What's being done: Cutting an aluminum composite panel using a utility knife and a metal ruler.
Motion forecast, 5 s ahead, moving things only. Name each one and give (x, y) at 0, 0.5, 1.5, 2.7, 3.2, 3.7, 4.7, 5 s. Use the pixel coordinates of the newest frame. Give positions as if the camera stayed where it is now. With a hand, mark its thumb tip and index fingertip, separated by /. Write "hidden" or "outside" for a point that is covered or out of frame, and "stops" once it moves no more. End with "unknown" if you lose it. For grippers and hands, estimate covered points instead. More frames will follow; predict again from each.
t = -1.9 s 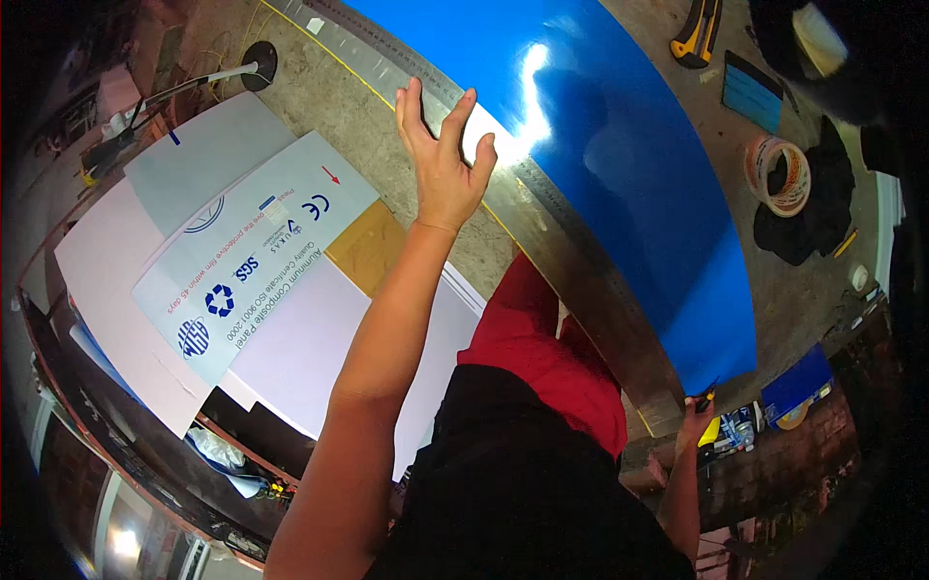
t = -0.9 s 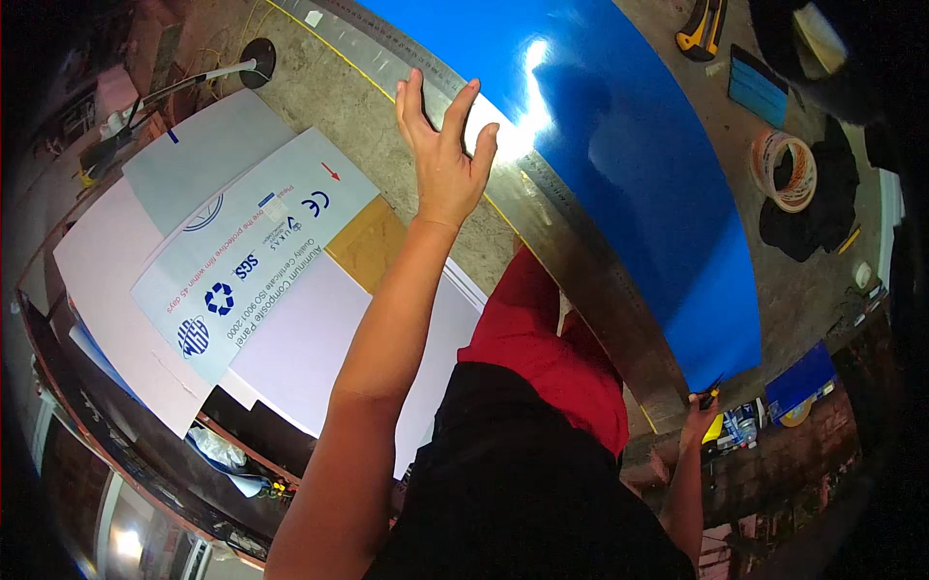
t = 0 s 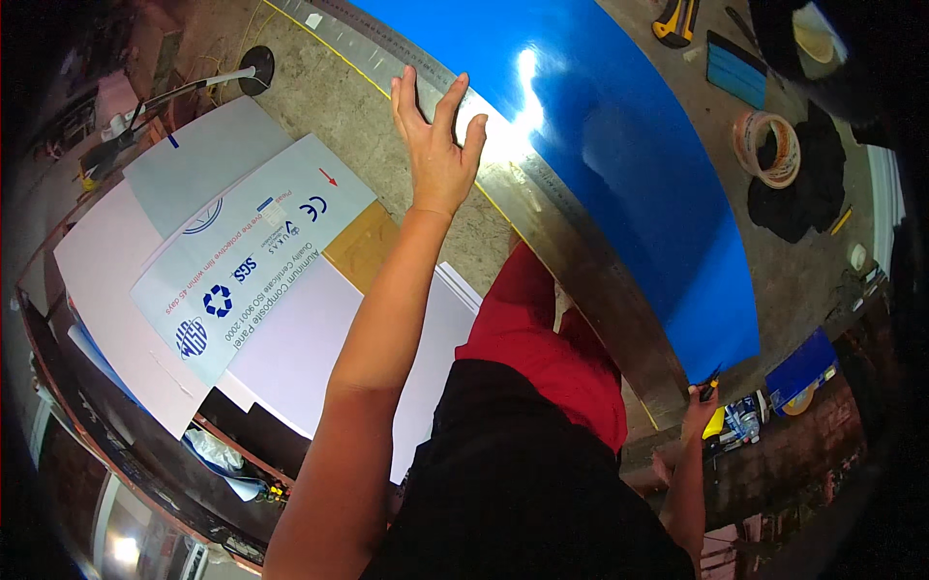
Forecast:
yellow and black utility knife: (707, 390) (709, 386) (701, 370) (698, 358) (700, 362) (701, 361) (707, 369) (711, 380)
long metal ruler: (515, 148) (519, 145) (588, 234) (595, 239) (594, 237) (593, 232) (555, 184) (538, 160)
left hand: (488, 119)/(471, 81) (488, 115)/(471, 78) (579, 248)/(538, 182) (600, 258)/(558, 188) (600, 259)/(558, 192) (603, 261)/(562, 193) (485, 132)/(437, 84) (482, 112)/(453, 66)
right hand: (692, 386)/(701, 384) (693, 382)/(701, 379) (685, 370)/(694, 373) (679, 361)/(692, 357) (683, 362)/(693, 362) (685, 361)/(693, 365) (690, 370)/(697, 376) (693, 377)/(700, 384)

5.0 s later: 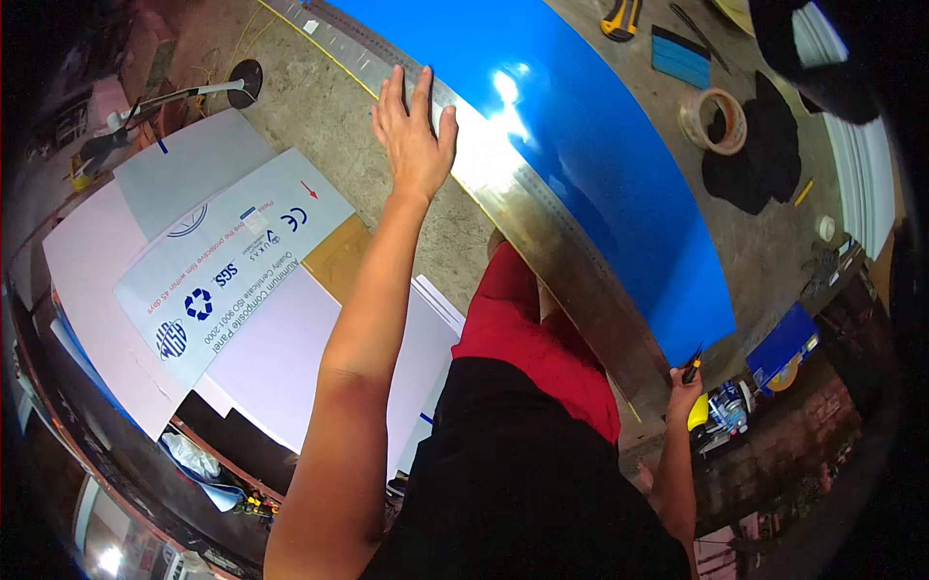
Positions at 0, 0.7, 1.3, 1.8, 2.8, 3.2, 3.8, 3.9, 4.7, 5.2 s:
long metal ruler: (507, 158) (490, 153) (487, 158) (488, 156) (482, 160) (479, 175) (481, 159) (481, 160) (479, 156) (487, 153)
left hand: (454, 110)/(429, 68) (452, 118)/(450, 82) (448, 116)/(446, 82) stops

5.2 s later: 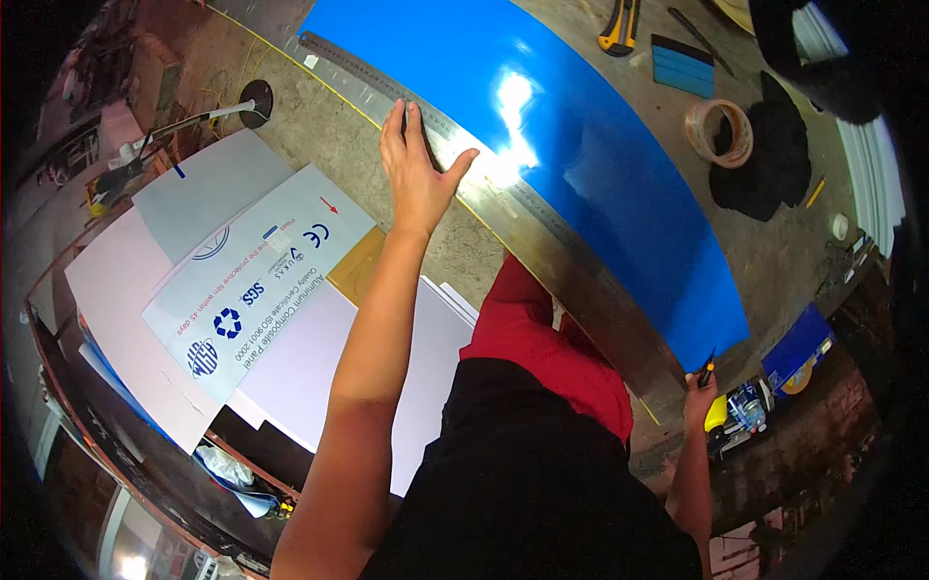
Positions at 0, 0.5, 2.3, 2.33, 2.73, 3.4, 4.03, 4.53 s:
yellow and black utility knife: (705, 373) (694, 362) (689, 352) (689, 351) (691, 351) (697, 357) (705, 371) (708, 373)
long metal ruler: (496, 170) (536, 208) (531, 211) (530, 210) (548, 227) (531, 205) (494, 166) (496, 162)
left hand: (472, 153)/(412, 104) (445, 139)/(389, 91) unknown
right hand: (690, 372)/(695, 367) (680, 362)/(689, 365) (674, 357)/(691, 351) (674, 357)/(691, 352) (674, 359)/(691, 352) (684, 363)/(695, 361) (688, 369)/(697, 367) (691, 372)/(700, 369)

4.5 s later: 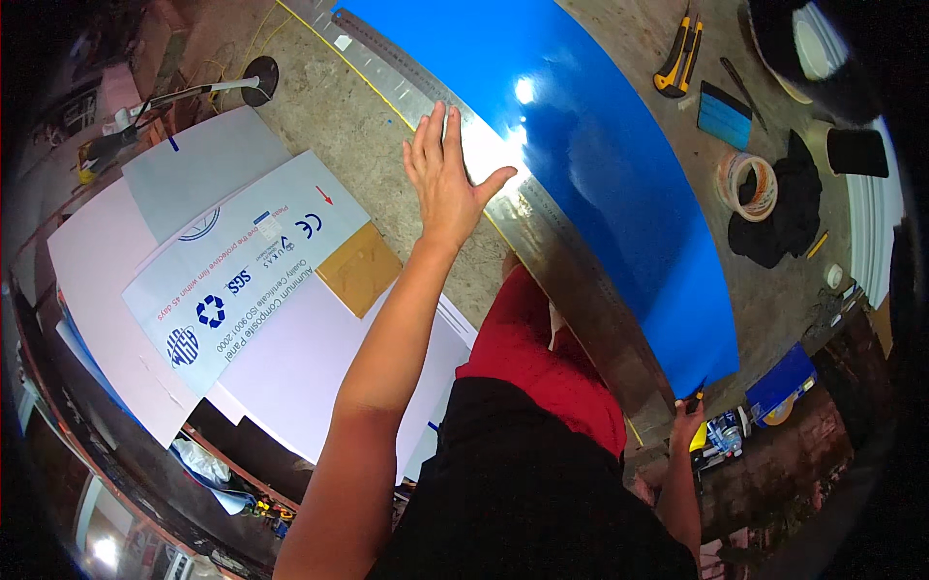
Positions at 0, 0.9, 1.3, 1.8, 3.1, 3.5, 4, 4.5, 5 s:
yellow and black utility knife: (694, 402) (719, 342) (599, 172) (502, 88) (434, 52) (438, 41) (427, 37) (428, 44) (418, 41)
long metal ruler: (520, 177) (486, 141) (487, 122) (474, 118) (482, 114) (494, 104) (496, 104) (492, 109) (492, 111)
left hand: (514, 171)/(454, 110) (456, 115)/(377, 67) (464, 104)/(391, 44) (461, 114)/(392, 50) (432, 94)/(402, 55) (434, 85)/(408, 52) (444, 82)/(410, 50) stops
right hand: (678, 399)/(687, 397) (701, 344)/(716, 328) (602, 203)/(611, 142) (518, 124)/(507, 63) (452, 77)/(432, 31) (453, 66)/(436, 21) (444, 60)/(424, 14) (446, 69)/(428, 23) (442, 68)/(413, 16)

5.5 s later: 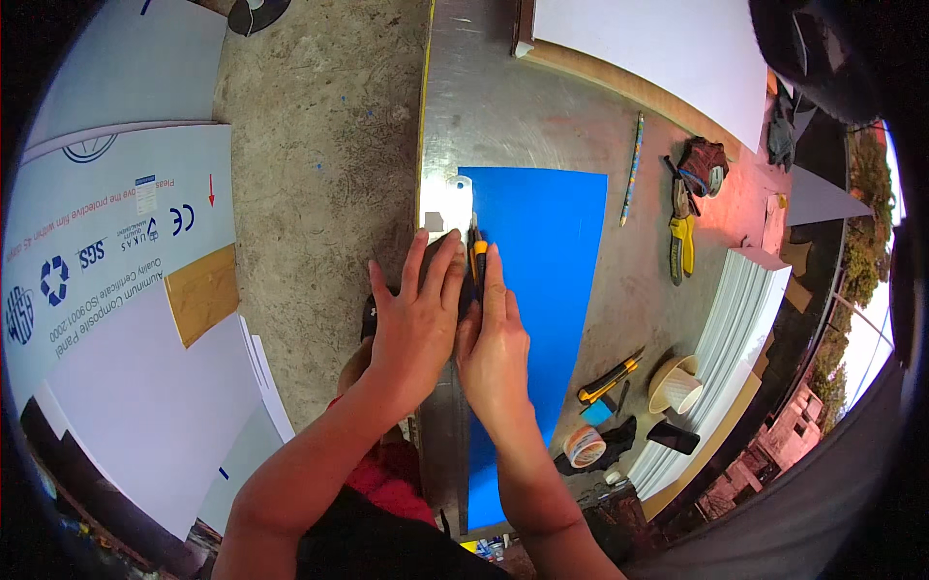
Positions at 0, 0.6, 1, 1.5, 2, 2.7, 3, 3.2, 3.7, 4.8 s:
yellow and black utility knife: (479, 262) (480, 317) (478, 377) (473, 421) (470, 414) (469, 425) (465, 459) (464, 473) (462, 467) (462, 498)
long metal ruler: (459, 326) (464, 343) (464, 347) (460, 360) (463, 392) (454, 401) (452, 409) (450, 412) (450, 433) (449, 451)
left hand: (458, 310)/(455, 250) (457, 324)/(459, 244) (455, 313)/(459, 234) (451, 307)/(452, 218) (454, 352)/(461, 313) (445, 420)/(452, 376) (445, 412)/(447, 366) (444, 410)/(447, 361) (445, 473)/(453, 448) (445, 480)/(452, 462)
right hand: (478, 312)/(502, 248) (480, 363)/(502, 305) (477, 417)/(496, 369) (468, 456)/(489, 417) (463, 445)/(484, 413) (464, 451)/(480, 421) (460, 483)/(474, 459) (458, 496)/(473, 472) (458, 485)/(472, 465) (464, 514)/(467, 494)

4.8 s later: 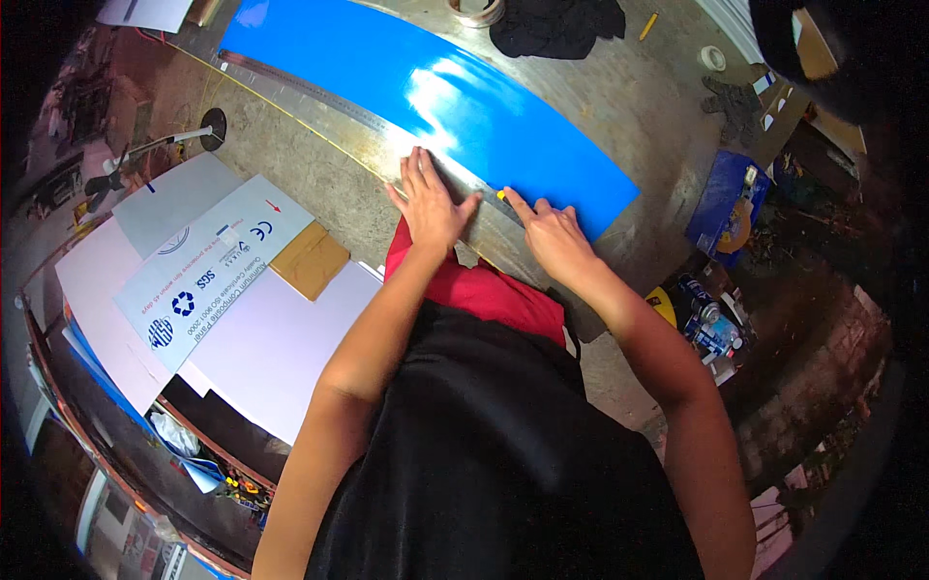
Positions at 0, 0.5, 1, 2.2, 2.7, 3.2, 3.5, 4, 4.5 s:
yellow and black utility knife: (505, 199) (511, 204) (566, 247) (582, 261) (592, 263) (592, 264) (594, 265) (601, 271) (602, 275)
left hand: (476, 195)/(416, 149) (492, 202)/(428, 157) (490, 202)/(425, 158) (487, 201)/(424, 157) (460, 207)/(445, 154) (419, 166)/(401, 123) (418, 168)/(399, 127) stops
right hand: (538, 226)/(513, 192) (545, 233)/(519, 197) (589, 280)/(572, 239) (606, 291)/(589, 255) (585, 277)/(599, 262) (582, 278)/(598, 264) (584, 279)/(599, 264) (586, 281)/(604, 269) (587, 285)/(605, 270)

